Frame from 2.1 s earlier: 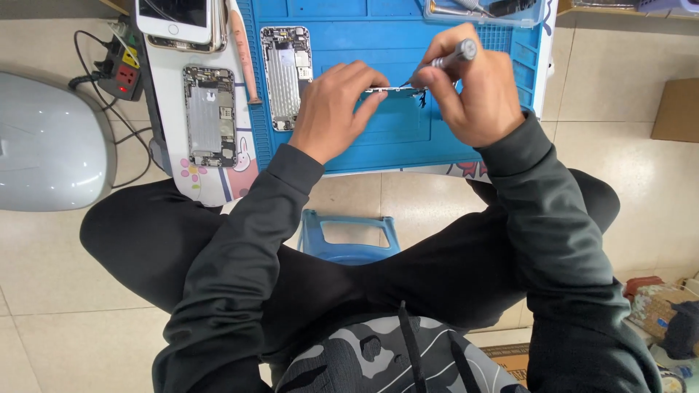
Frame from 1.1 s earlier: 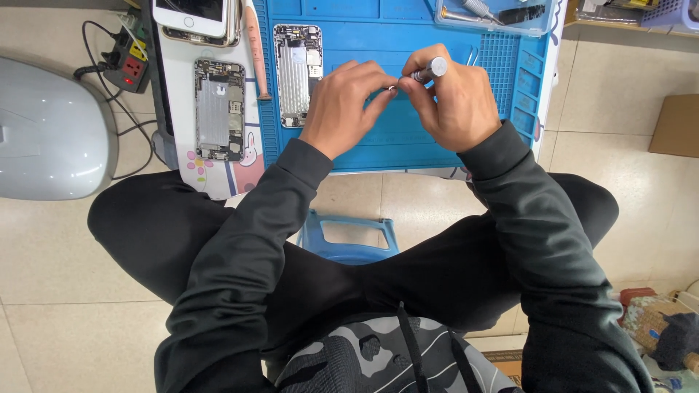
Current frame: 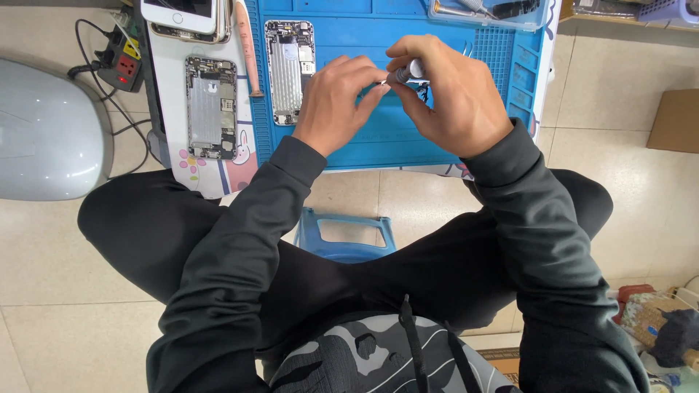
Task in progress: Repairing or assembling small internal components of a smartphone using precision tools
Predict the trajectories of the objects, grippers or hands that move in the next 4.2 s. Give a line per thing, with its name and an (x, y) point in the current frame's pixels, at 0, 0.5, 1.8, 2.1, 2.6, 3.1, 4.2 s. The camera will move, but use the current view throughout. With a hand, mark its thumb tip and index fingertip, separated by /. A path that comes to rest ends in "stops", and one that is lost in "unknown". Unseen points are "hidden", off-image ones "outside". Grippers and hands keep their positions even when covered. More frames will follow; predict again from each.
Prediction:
silver precision screwdriver: (406, 73) (400, 79) (406, 77) (409, 76) (510, 0) outside (503, 6)
curved metal tweezers: (466, 51) (466, 51) (466, 51) (466, 51) (466, 51) (466, 51) (531, 83)
right hand: (401, 79)/(394, 52) (408, 56)/(394, 46) (389, 70)/(398, 55) (401, 72)/(408, 62) outside outside (508, 96)/(515, 79)

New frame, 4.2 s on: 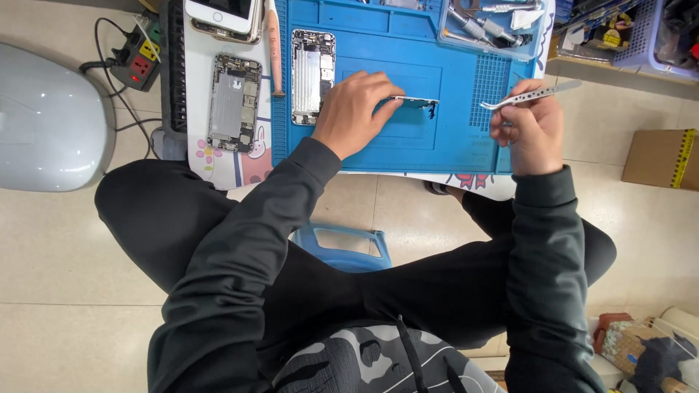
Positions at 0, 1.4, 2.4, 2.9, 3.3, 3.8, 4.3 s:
curved metal tweezers: (530, 96) (449, 95) (449, 92) (451, 91) (454, 90) (456, 89) (459, 86)
right hand: (506, 112)/(512, 97) (419, 103)/(417, 95) stops

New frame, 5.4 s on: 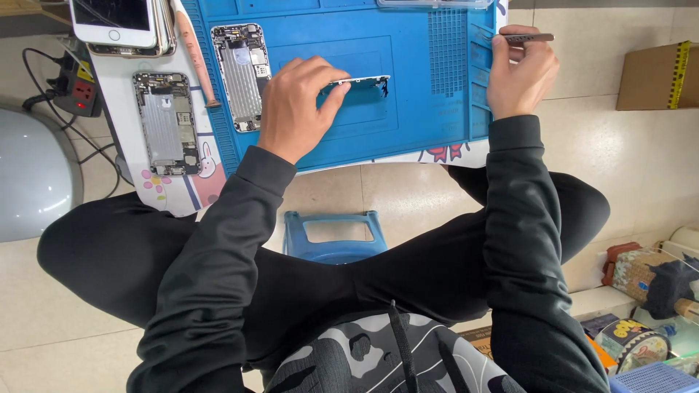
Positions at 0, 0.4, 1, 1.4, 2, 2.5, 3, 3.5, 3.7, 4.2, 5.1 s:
silver precision screwdriver: outside outside outside outside (461, 7) (416, 36) (406, 52) (404, 52) (404, 52) (397, 62) (394, 61)
curved metal tweezers: (522, 38) (519, 34) (401, 97) stops
right hand: (502, 36)/(500, 33) (507, 31)/(509, 24) (442, 43)/(430, 36) outside (466, 1)/(467, 3) (399, 52)/(405, 43) (392, 67)/(391, 59) (393, 64)/(391, 56) (394, 65)/(390, 58) (379, 68)/(385, 61) (405, 44)/(402, 16)

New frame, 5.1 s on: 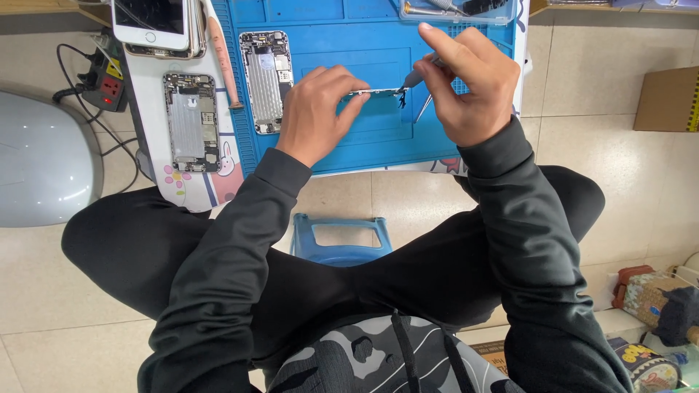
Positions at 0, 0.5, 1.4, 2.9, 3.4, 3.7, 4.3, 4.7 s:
silver precision screwdriver: (418, 73) (413, 78) (415, 69) (410, 69) (415, 64) (418, 60) (425, 55) (406, 48)
right hand: (426, 56)/(425, 29) (418, 66)/(412, 37) (419, 57)/(434, 54) (418, 59)/(424, 51) (405, 80)/(432, 39) (405, 78)/(437, 37) (409, 76)/(455, 29) (387, 69)/(444, 20)

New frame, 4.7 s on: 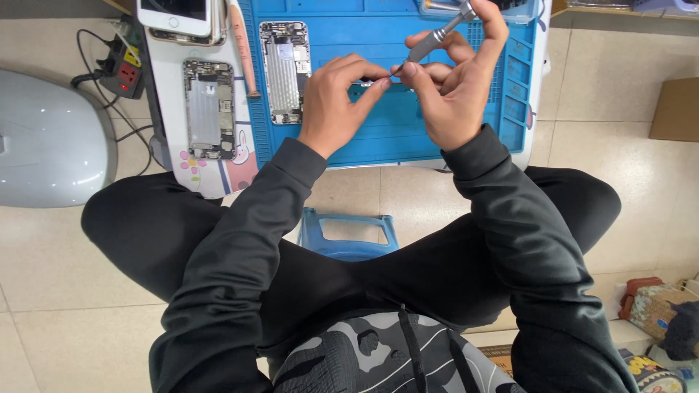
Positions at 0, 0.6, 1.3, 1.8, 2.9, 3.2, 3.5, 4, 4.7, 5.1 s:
white phone screen assembly: (377, 84) (380, 83) (385, 85) stops
silver precision screwdriver: (430, 42) (426, 39) (437, 28) outside outside outside (507, 0) stops
curved metal tweezers: (472, 83) (472, 83) (472, 83) (472, 83) (472, 83) (472, 83) (465, 95) (515, 74) (486, 86) (464, 80)
right hand: (409, 62)/(472, 13) (406, 62)/(465, 10) (413, 59)/(475, 9) outside outside outside (464, 85)/(453, 74) (484, 78)/(485, 72) (421, 97)/(420, 84) (416, 92)/(412, 83)

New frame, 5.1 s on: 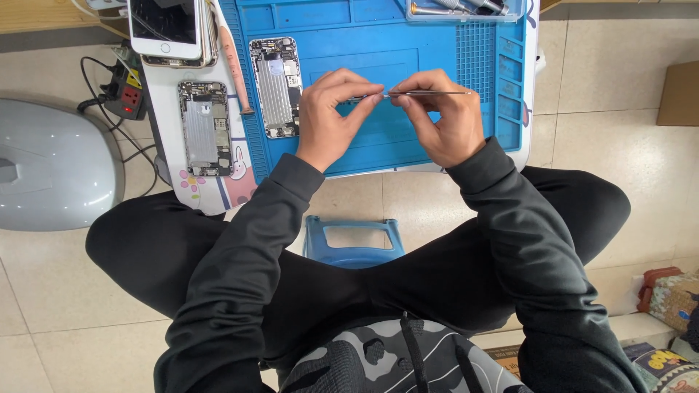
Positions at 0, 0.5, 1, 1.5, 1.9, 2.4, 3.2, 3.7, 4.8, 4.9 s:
white phone screen assembly: (376, 97) (376, 98) (376, 97) (381, 96) (379, 96) (379, 93) (348, 70) (359, 88) (375, 90) (377, 89)
silver precision screwdriver: (486, 4) (486, 4) (486, 4) (486, 4) (486, 4) (486, 4) (486, 4) (486, 4) outside outside
curved metal tweezers: (430, 93) (429, 90) (428, 88) (575, 46) (562, 41) (563, 40) (443, 80) stops
left hand: (380, 93)/(383, 88) (379, 93)/(383, 89) (380, 92)/(382, 87) (383, 93)/(382, 90) (380, 97)/(382, 89) (379, 94)/(380, 87) (334, 83)/(308, 54) (341, 86)/(300, 28) (372, 93)/(373, 86) (373, 93)/(373, 85)
right hand: (402, 98)/(399, 89) (402, 97)/(398, 88) (403, 93)/(402, 86) (552, 46)/(547, 44) (540, 41)/(538, 40) (539, 41)/(536, 37) (390, 97)/(383, 97) (405, 79)/(394, 86) outside outside

